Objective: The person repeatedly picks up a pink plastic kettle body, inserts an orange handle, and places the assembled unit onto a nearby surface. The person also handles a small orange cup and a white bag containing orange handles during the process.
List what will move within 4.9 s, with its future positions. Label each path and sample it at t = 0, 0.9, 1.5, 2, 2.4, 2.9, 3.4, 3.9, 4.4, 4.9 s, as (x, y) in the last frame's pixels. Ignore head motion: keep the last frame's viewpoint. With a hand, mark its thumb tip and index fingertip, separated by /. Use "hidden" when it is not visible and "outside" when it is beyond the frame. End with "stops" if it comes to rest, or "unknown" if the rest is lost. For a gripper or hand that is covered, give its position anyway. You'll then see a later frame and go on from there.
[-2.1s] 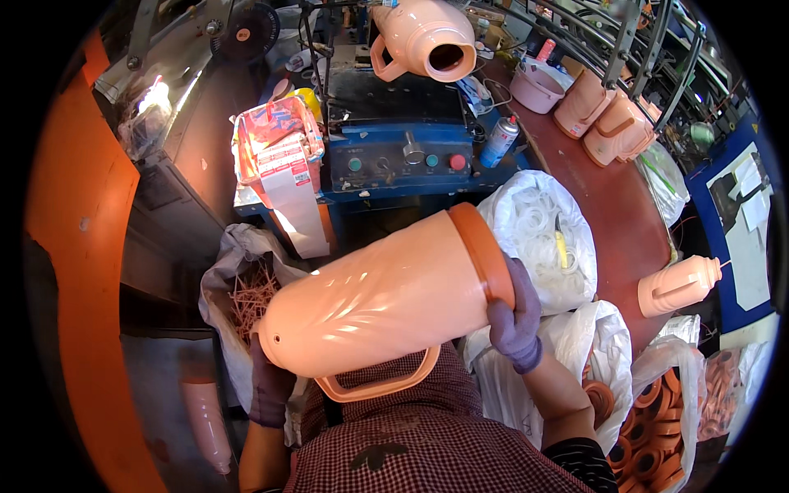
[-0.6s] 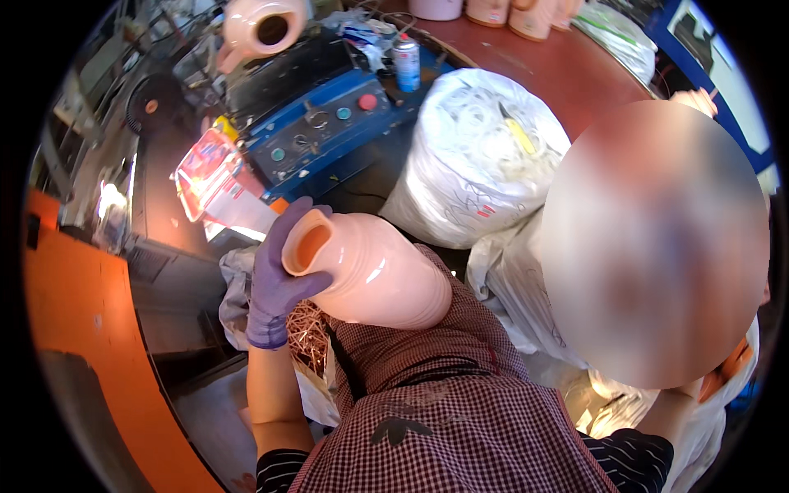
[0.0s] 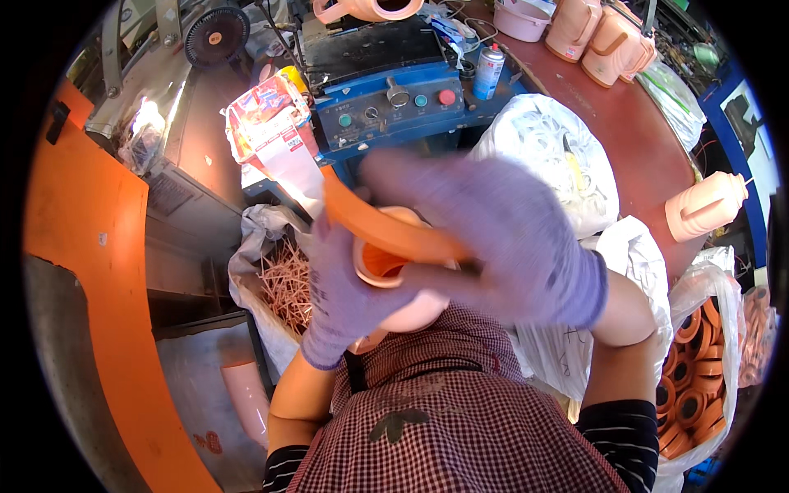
pink plastic kettle body: (401, 277) (413, 272) (434, 304) (441, 296) (541, 208) (689, 157) (651, 107) (644, 81) stops
pink plastic kettle body: (249, 401) (249, 401) (249, 401) (249, 401) (249, 401) (249, 401) (249, 401) (234, 396) (207, 392) (257, 291)
orange U-shaped handle: (388, 230) (450, 125) (438, 162) (439, 162) (351, 62) hidden hidden hidden hidden hidden
thin pink plastic stick: hidden hidden hidden hidden hidden hidden hidden hidden (244, 459) (225, 339)
left hand: (414, 271)/(369, 204) (370, 265)/(313, 216) (389, 245)/(371, 220) (407, 249)/(422, 240) (309, 189)/(363, 193) (357, 235)/(363, 233) (273, 368)/(274, 366) (270, 401)/(233, 401) (255, 390)/(214, 377) (229, 341)/(199, 337)
right hand: (424, 251)/(384, 170) (465, 199)/(456, 205) (501, 216)/(497, 234) (500, 207)/(486, 218) (499, 308)/(494, 269) (690, 183)/(693, 193) (634, 135)/(633, 133) (631, 135)/(633, 134) (428, 196)/(412, 181) (365, 225)/(356, 218)

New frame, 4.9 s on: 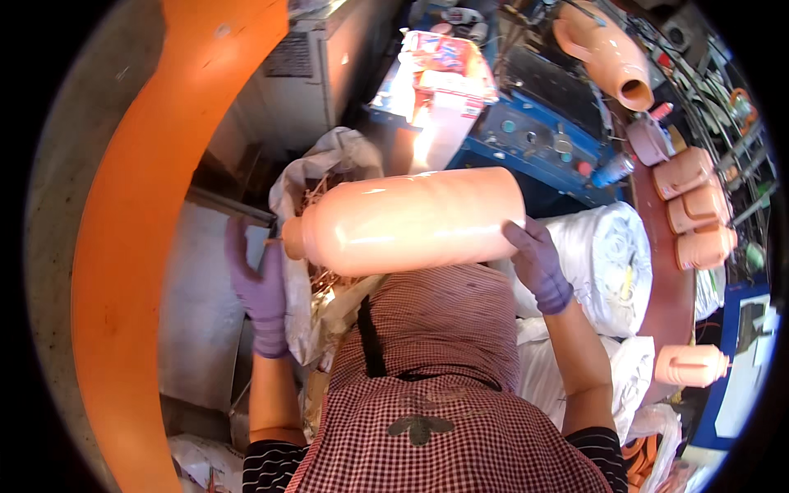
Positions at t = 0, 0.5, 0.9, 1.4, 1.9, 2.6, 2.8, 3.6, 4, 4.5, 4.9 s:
pink plastic kettle body: (407, 223) (483, 266) (504, 277) (451, 215) (454, 207) (515, 249) (524, 255) (514, 247) (519, 267) (752, 305) (698, 319)
small red and white sticker: hidden hidden hidden hidden (472, 101) (496, 251) (494, 253) (490, 254) hidden hidden hidden
thin pink plastic stick: (272, 240) (321, 269) (309, 266) (295, 263) hidden hidden hidden hidden hidden (512, 277) (460, 292)
left hand: (279, 246)/(243, 220) (343, 194)/(356, 196) (375, 239)/(377, 230) (391, 283)/(393, 256) (395, 295)/(396, 269) (396, 300)/(398, 276) (398, 299)/(400, 276) (386, 294)/(390, 270) (305, 227)/(342, 222) (453, 343)/(513, 221) (448, 374)/(502, 238)
right hand: (505, 227)/(492, 215) (578, 286)/(565, 270) (540, 299)/(534, 288) (515, 169)/(514, 159) (467, 107)/(471, 103) (508, 253)/(505, 253) (504, 255)/(501, 255) (485, 257)/(483, 243) (476, 335)/(474, 310) (507, 350)/(506, 320) (452, 346)/(443, 314)

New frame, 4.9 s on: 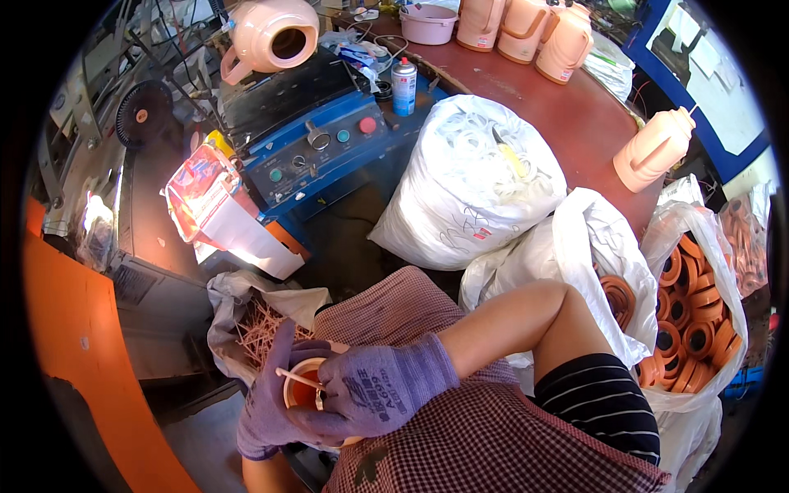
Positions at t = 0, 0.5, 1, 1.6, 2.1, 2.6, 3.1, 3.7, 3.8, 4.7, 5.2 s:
pink plastic kettle body: (271, 35) (271, 35) (271, 35) (271, 35) (271, 35) (260, 29) (305, 61) (456, 286) stops
pink plastic kettle body: (314, 388) (197, 368) (285, 329) (316, 327) (320, 311) (288, 327) (248, 325) (281, 31) (287, 29) (269, 23) (269, 24)
left hand: (339, 441)/(287, 317) (179, 401)/(109, 399) (317, 321)/(247, 293) (381, 326)/(328, 289) (377, 313)/(324, 281) (310, 344)/(252, 301) (249, 344)/(166, 314) (355, 84)/(318, 43) (348, 77)/(326, 37) (291, 61)/(308, 31) (288, 60)/(309, 29)
right hand: (332, 416)/(299, 405) (452, 140)/(458, 136) (454, 146)/(455, 138) (368, 336)/(345, 332) (375, 305)/(351, 308) (284, 68)/(279, 20) (391, 157)/(344, 91) (463, 283)/(454, 222) (466, 282)/(457, 220) (469, 280)/(459, 214) (466, 277)/(457, 213)

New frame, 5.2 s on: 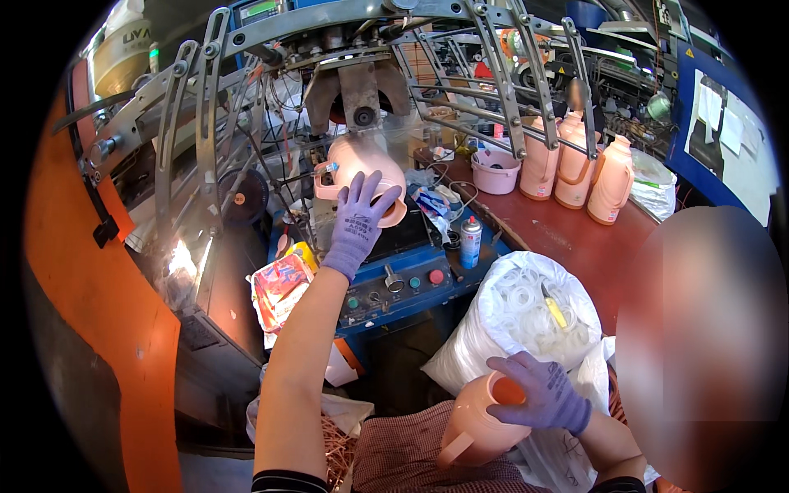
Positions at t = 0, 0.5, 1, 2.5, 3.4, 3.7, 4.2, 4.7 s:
pink plastic kettle body: (485, 419) (497, 421) (502, 436) (349, 426) (395, 415) (422, 406) (422, 443) (378, 446)
orange round base cap: hidden hidden hidden (465, 459) (469, 364) (502, 359) hidden hidden
small red and white sticker: hidden hidden hidden (418, 411) (470, 429) hidden hidden hidden
left hand: (379, 212)/(398, 191) (378, 215)/(392, 186) (445, 412)/(469, 367) (279, 460)/(300, 450) (316, 447)/(311, 434) (259, 416)/(272, 399) (364, 452)/(351, 392) (398, 445)/(367, 395)
right hand: (492, 413)/(494, 365) (487, 419)/(493, 371) (667, 345)/(674, 330) (482, 447)/(480, 438) (482, 395)/(476, 367) (506, 387)/(499, 373) (653, 420)/(657, 412) (638, 328)/(646, 305)

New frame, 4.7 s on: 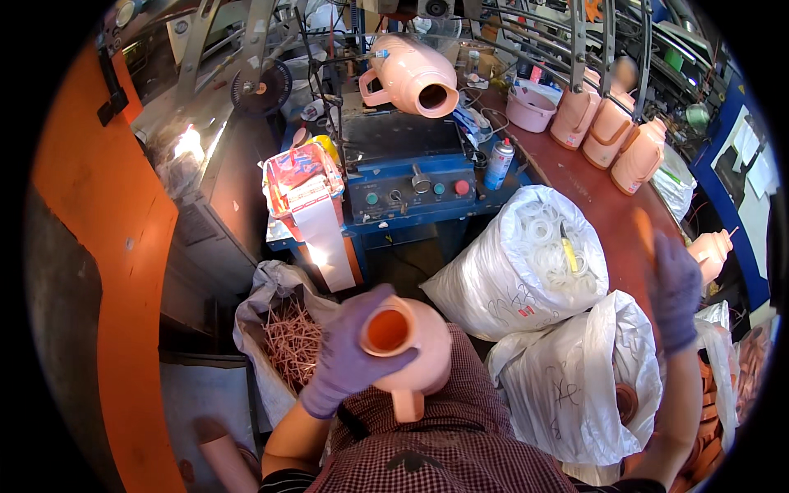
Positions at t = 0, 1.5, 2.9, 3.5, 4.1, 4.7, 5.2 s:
pink plastic kettle body: (407, 348) (445, 361) (667, 207) (620, 175) (610, 162) stops
pink plastic kettle body: (229, 461) (229, 461) (229, 461) (229, 461) (216, 477) (203, 440) (201, 335)
orange U-shaped handle: (645, 232) (437, 241) (633, 186) hidden hidden hidden hidden
left hand: (412, 355)/(386, 292) (406, 339)/(392, 294) (364, 293)/(365, 289) (277, 458)/(277, 462) (256, 479)/(252, 478) (220, 474)/(207, 470) (300, 394)/(291, 381)
right hand: (645, 286)/(656, 266) (477, 306)/(450, 310) (657, 247)/(659, 255) (621, 219)/(619, 218) (621, 199)/(622, 204) (316, 211)/(309, 200) (305, 220)/(304, 211)

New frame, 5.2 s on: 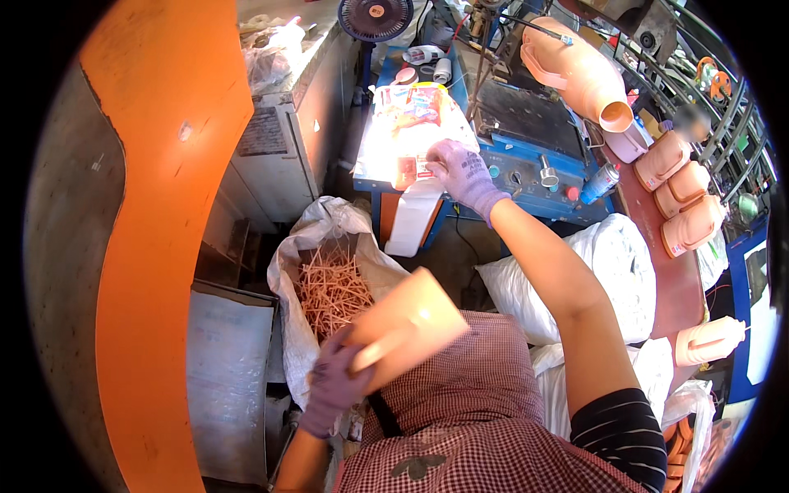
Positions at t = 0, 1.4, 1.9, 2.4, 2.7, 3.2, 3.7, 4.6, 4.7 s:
pink plastic kettle body: (397, 330) (466, 314) (455, 300) (500, 315) (514, 323) (515, 322) (515, 326) (508, 324) (508, 324)
left hand: (368, 364)/(361, 347) (444, 347)/(433, 322) (436, 343)/(425, 318) (441, 347)/(434, 324) (447, 350)/(440, 328) (439, 349)/(430, 326) (440, 351)/(434, 329) (435, 352)/(428, 328) (433, 352)/(427, 328)
right hand: (429, 168)/(429, 158) (438, 168)/(435, 158) (428, 170)/(431, 164) (496, 287)/(493, 285) (494, 293)/(493, 292) (500, 290)/(502, 280) (488, 296)/(486, 292) (504, 285)/(507, 277) (489, 298)/(486, 287)

